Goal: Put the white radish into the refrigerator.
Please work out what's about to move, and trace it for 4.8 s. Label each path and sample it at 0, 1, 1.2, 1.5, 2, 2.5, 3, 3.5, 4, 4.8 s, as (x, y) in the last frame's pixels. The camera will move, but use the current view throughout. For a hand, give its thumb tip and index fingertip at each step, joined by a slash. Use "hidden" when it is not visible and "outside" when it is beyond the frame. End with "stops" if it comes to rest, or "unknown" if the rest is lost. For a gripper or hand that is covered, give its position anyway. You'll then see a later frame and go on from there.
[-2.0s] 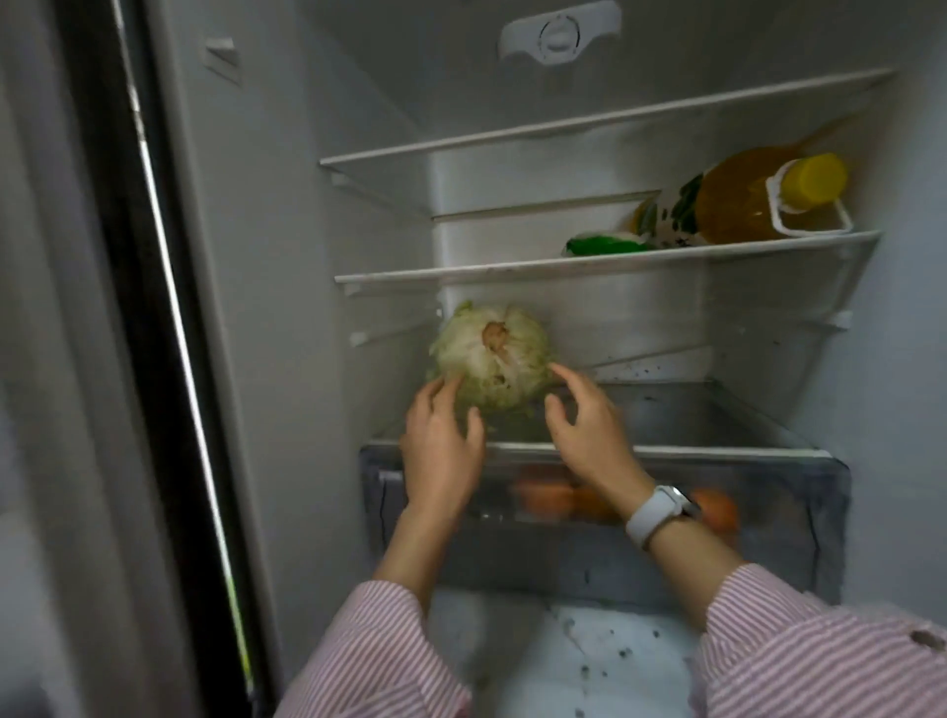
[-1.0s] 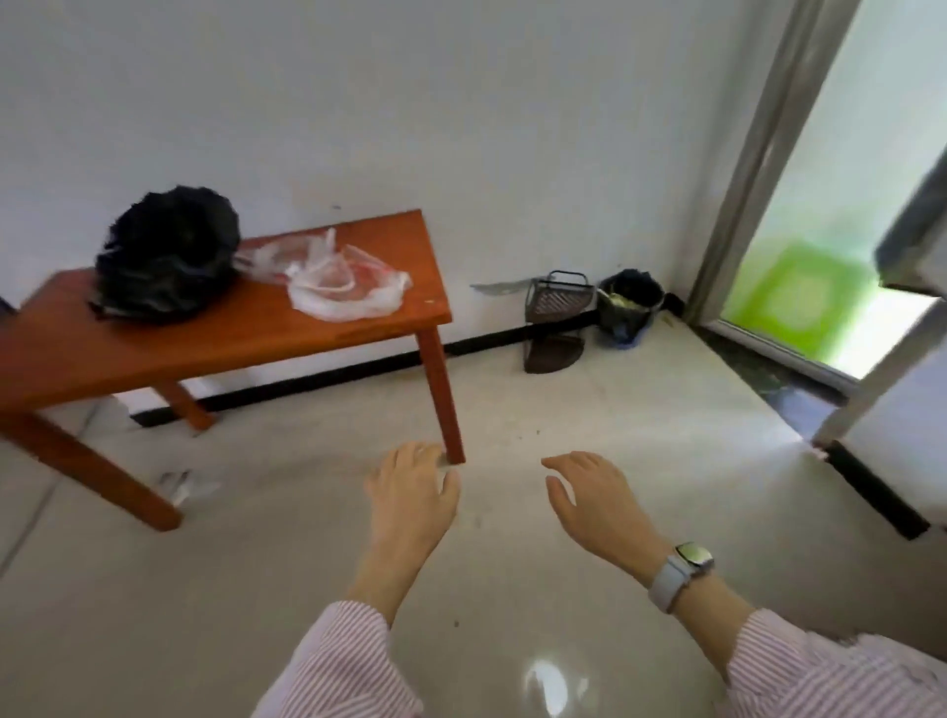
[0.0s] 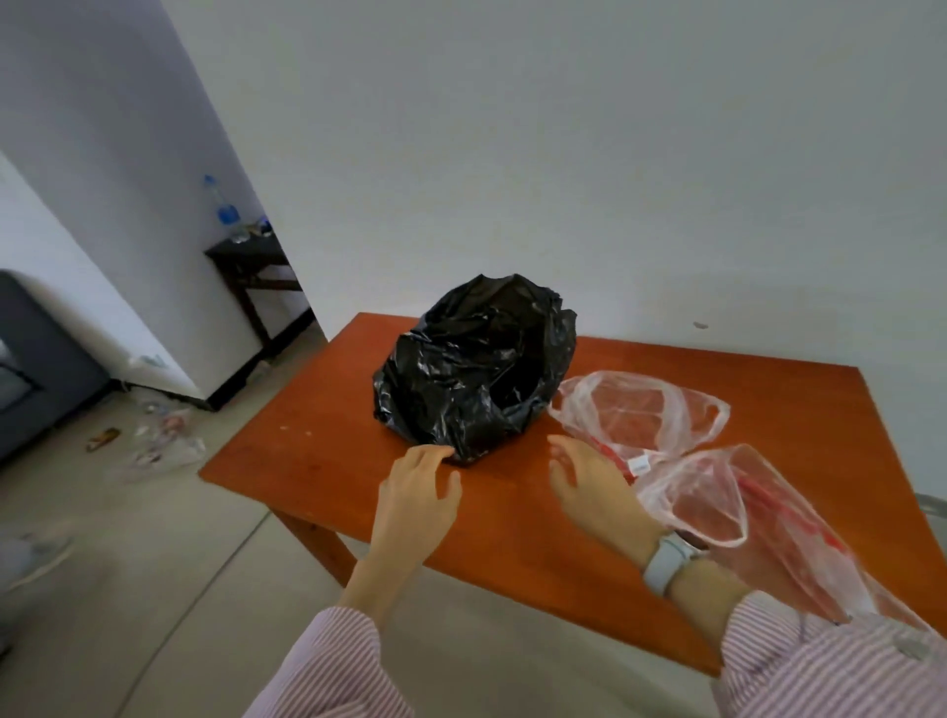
black plastic bag: (476, 364) (471, 370) (475, 379) (475, 371) (460, 393) (457, 402) (463, 385) (460, 395) stops
left hand: (454, 468)/(451, 442) (433, 390)/(439, 386) (417, 395)/(428, 381) (418, 404)/(444, 385) (413, 366)/(398, 363) (390, 371)/(394, 361) (419, 379)/(408, 364) (419, 434)/(426, 426) (422, 455)/(422, 469) (417, 441)/(409, 410)
right hand: (550, 461)/(547, 434) (481, 394)/(470, 388) (510, 378)/(510, 354) (453, 373)/(443, 356) (437, 350)/(430, 338) (443, 344)/(447, 343) (443, 367)/(446, 361) (479, 445)/(462, 425) (500, 473)/(491, 478) (424, 405)/(454, 383)

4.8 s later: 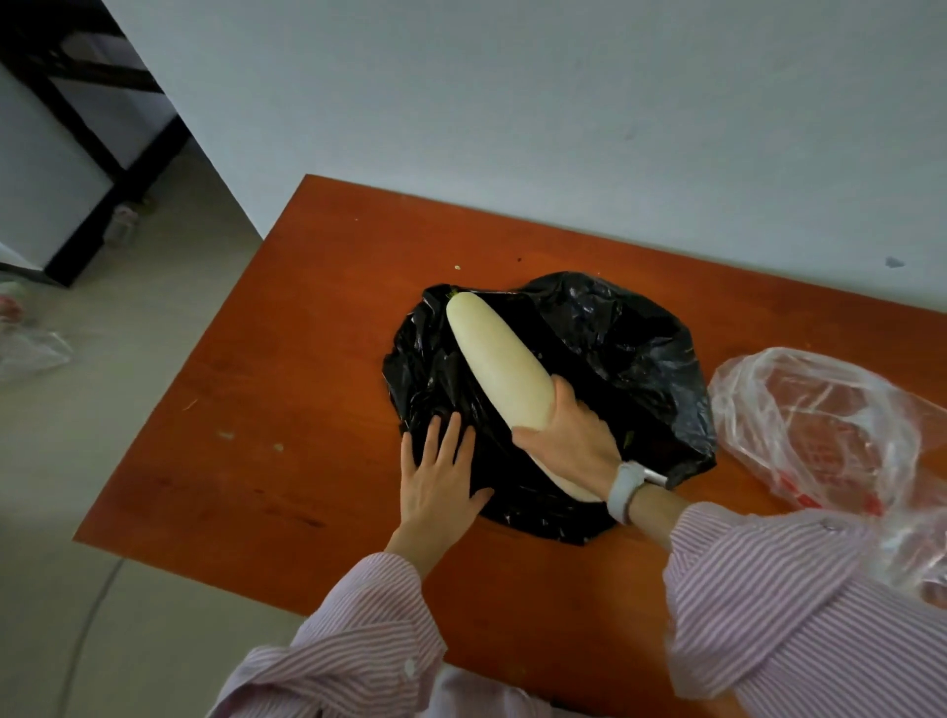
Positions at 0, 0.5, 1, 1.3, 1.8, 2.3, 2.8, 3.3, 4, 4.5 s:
black plastic bag: (559, 392) (512, 327) (512, 327) (512, 327) hidden hidden hidden hidden hidden hidden
white radish: (521, 389) (522, 366) (648, 438) (866, 594) outside hidden hidden hidden hidden hidden
left hand: (493, 475)/(467, 413) (441, 334)/(441, 316) (728, 476)/(717, 358) outside unknown
right hand: (513, 428)/(551, 372) (555, 389)/(556, 354) (743, 547)/(758, 458) outside unknown

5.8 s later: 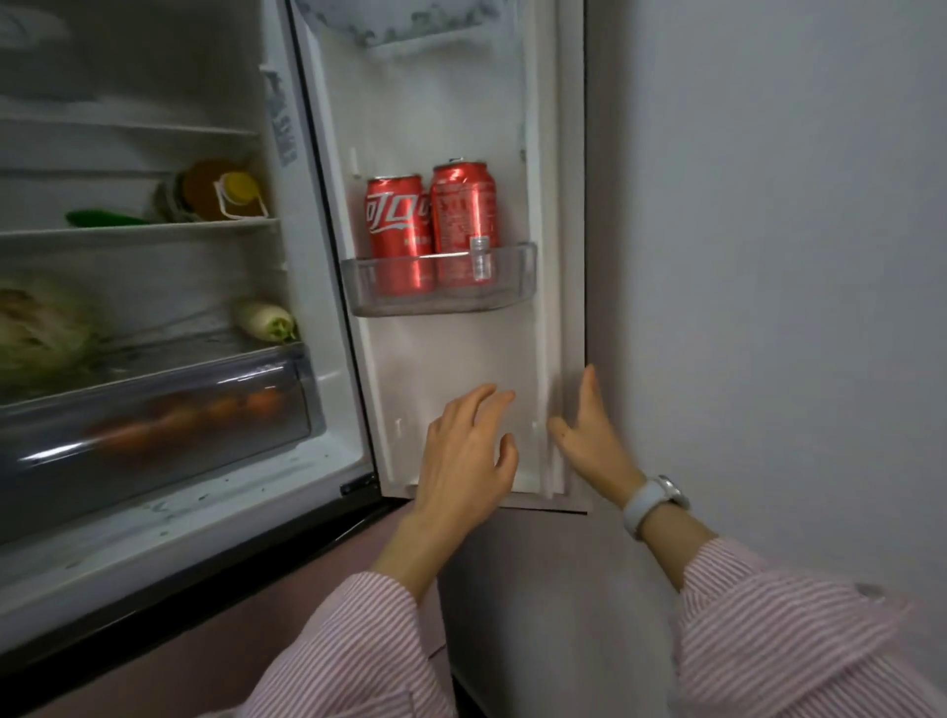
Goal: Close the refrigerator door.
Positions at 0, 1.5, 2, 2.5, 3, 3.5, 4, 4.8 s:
pink refrigerator door with cream paper and blue sticker: (451, 252) (238, 293) (187, 357) stops
left hand: (505, 437)/(507, 391) (149, 454)/(92, 394) outside unknown
right hand: (553, 416)/(588, 364) (230, 532)/(179, 451) (34, 655)/(10, 624) unknown

